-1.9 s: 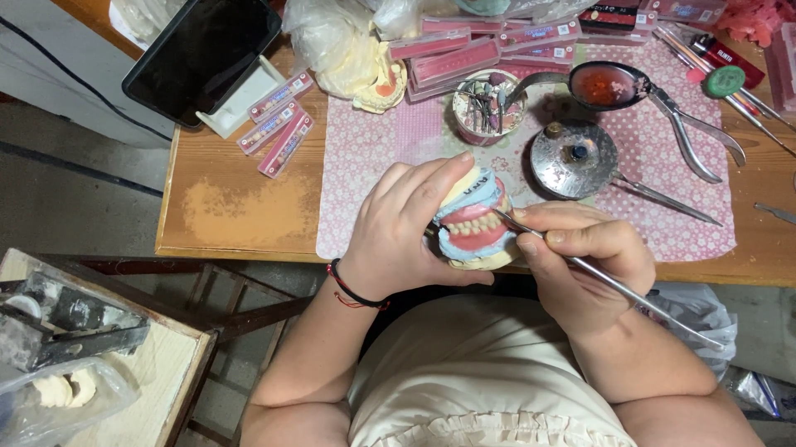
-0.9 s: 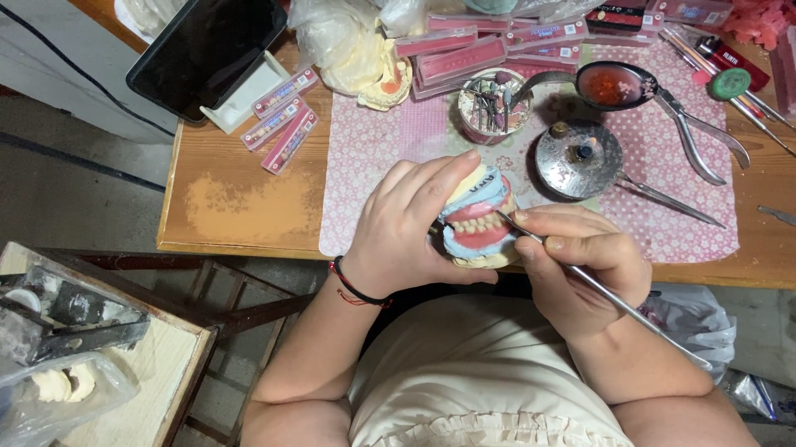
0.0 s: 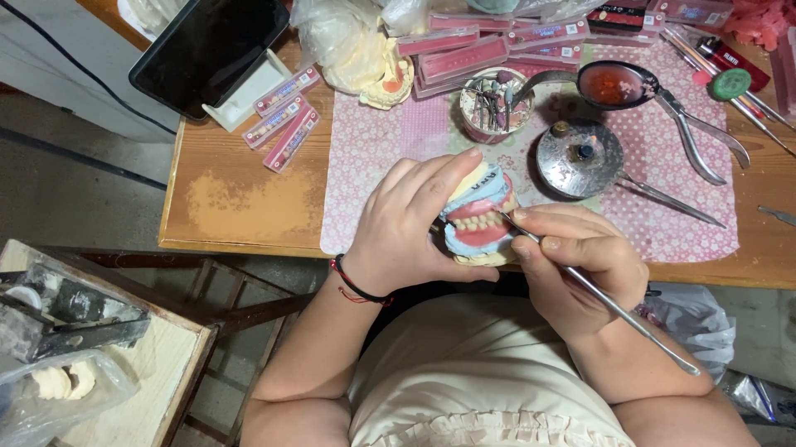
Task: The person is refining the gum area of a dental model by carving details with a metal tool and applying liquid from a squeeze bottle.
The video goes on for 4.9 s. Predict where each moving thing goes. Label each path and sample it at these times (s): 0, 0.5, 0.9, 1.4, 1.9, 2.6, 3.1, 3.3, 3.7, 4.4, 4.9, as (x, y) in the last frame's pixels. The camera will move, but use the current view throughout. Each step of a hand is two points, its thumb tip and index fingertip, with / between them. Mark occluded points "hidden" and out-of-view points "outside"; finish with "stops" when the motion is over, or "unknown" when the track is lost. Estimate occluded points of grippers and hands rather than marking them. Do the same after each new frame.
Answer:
metal wax carving tool: (598, 293) (611, 289) (608, 291) (606, 289) (614, 287) (606, 290) (601, 292) (599, 293) (597, 294) (615, 279) (611, 285)
left hand: (506, 280)/(474, 157) (533, 258)/(465, 163) (532, 250)/(465, 160) stops
right hand: (519, 240)/(555, 253) (538, 237)/(575, 247) (533, 234)/(569, 248) (526, 233)/(563, 246) (524, 231)/(558, 245) (519, 234)/(551, 243) (514, 239)/(548, 248) (514, 240)/(548, 249) (511, 249)/(541, 254) (530, 222)/(562, 239) (519, 232)/(549, 241)

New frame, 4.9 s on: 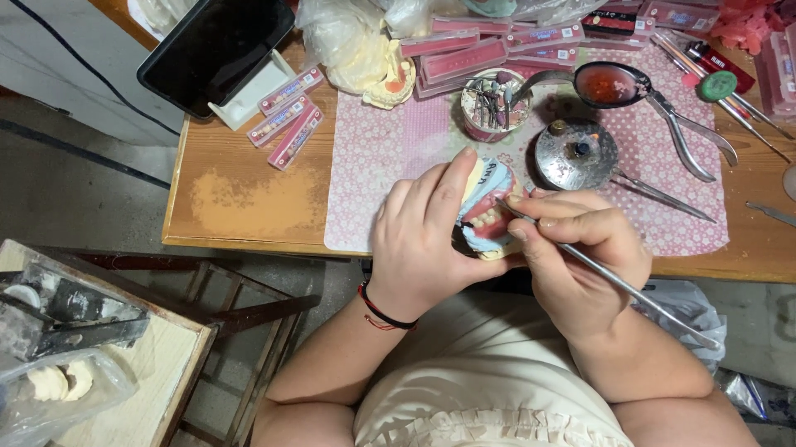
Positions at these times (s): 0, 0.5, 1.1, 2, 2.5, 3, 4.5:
metal wax carving tool: (607, 274) (589, 286) (577, 293) (571, 297) (576, 297) (781, 130) (678, 206)
left hand: (528, 243)/(469, 153) (520, 238)/(469, 154) (520, 240)/(469, 153) (522, 244)/(470, 153) (515, 242)/(470, 153) (525, 262)/(478, 155) (459, 255)/(460, 160)
right hand: (518, 225)/(547, 233) (510, 230)/(537, 245) (503, 243)/(533, 252) (502, 249)/(526, 257) (500, 252)/(524, 260) (671, 111)/(724, 112) (576, 208)/(612, 198)

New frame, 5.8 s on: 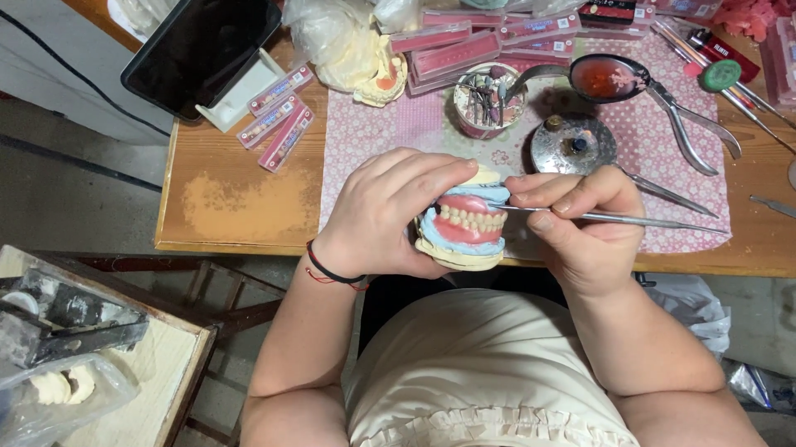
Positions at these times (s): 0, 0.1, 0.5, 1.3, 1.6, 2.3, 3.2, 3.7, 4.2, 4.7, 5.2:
metal wax carving tool: (607, 219) (603, 215) (624, 216) (616, 233) (619, 232) (773, 94) (731, 14) (789, 16) (669, 226) (582, 250) (551, 249)
left hand: (463, 258)/(470, 168) (468, 259)/(469, 168) (462, 260)/(469, 168) (463, 254)/(471, 168) (464, 252)/(470, 167) (458, 259)/(464, 165) (445, 254)/(459, 154) (439, 252)/(454, 158) (453, 276)/(455, 157) (456, 272)/(458, 156) (453, 267)/(457, 156)
right hand: (535, 220)/(566, 214) (538, 219)/(568, 210) (537, 218)/(572, 210) (522, 223)/(555, 222) (511, 224)/(544, 222) (670, 78)/(743, 79) (669, 34)/(705, 32) (728, 20)/(723, 37) (588, 196)/(618, 201) (524, 221)/(533, 204) (489, 245)/(522, 220)

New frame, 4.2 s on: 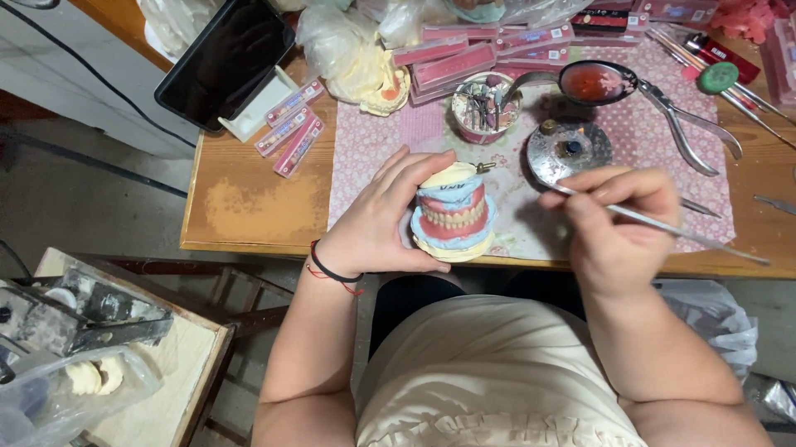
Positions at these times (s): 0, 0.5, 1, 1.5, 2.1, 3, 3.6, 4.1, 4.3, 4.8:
dental model with pink wax dentures: (453, 212) (454, 212) (453, 213) (452, 213) (449, 213) (447, 212) (449, 212) (454, 216) (456, 222) (471, 211)
metal wax carving tool: (653, 223) (572, 249) (544, 248) (542, 249) (511, 264) (481, 259) (498, 269) (646, 235) (639, 216) (624, 210)
left hand: (450, 275)/(449, 161) (452, 270)/(452, 160) (450, 266)/(451, 161) (447, 259)/(453, 159) (442, 256)/(451, 161) (447, 257)/(450, 161) (446, 260)/(452, 159) (440, 257)/(450, 164) (439, 265)/(468, 170) (439, 241)/(507, 160)
right hand: (575, 196)/(604, 201) (516, 221)/(525, 205) (484, 245)/(516, 221) (483, 244)/(512, 224) (464, 305)/(496, 277) (440, 293)/(481, 258) (450, 306)/(481, 264) (623, 207)/(567, 180) (578, 198)/(575, 176) (555, 212)/(585, 201)

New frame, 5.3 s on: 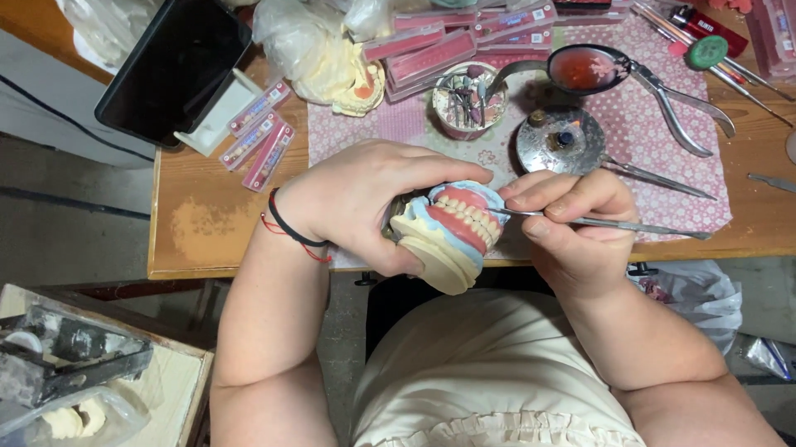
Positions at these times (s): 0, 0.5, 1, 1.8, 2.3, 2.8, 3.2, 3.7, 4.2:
left hand: (416, 267)/(486, 179) (405, 265)/(481, 182) (402, 269)/(480, 182) (403, 271)/(483, 186) (404, 269)/(483, 185) (407, 270)/(481, 186) (404, 272)/(480, 184) (402, 260)/(482, 188) (406, 253)/(490, 187)

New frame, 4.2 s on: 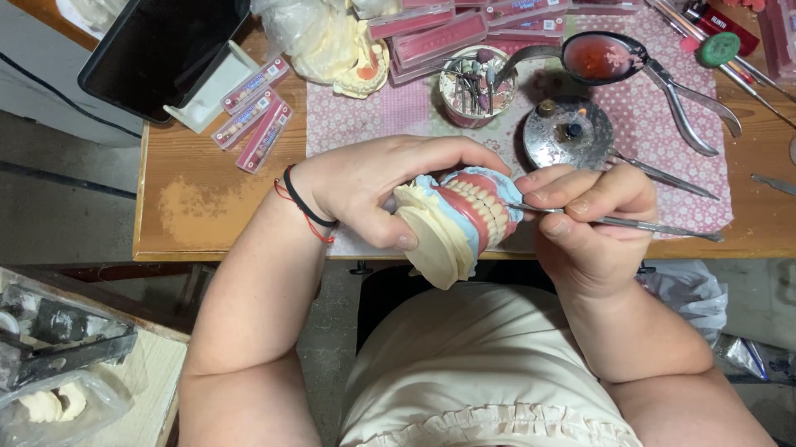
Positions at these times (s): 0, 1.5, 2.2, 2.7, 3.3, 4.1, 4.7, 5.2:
dental model with pink wax dentures: (456, 225) (456, 231) (455, 230) (458, 229) (458, 228) (483, 248) (472, 239) (470, 237)
metal wax carving tool: (613, 222) (617, 239) (618, 239) (617, 244) (623, 233) (667, 236) (651, 234) (656, 242)
left hand: (413, 238)/(503, 173) (408, 243)/(507, 181) (409, 239)/(506, 179) (412, 236)/(508, 177) (413, 234)/(506, 177) (430, 266)/(515, 172) (424, 248)/(501, 168) (421, 246)/(497, 167)
right hand: (548, 227)/(576, 216) (551, 241)/(583, 231) (551, 236)/(584, 226) (551, 239)/(582, 233) (554, 231)/(585, 222) (586, 240)/(620, 224) (565, 235)/(599, 222) (571, 236)/(609, 225)

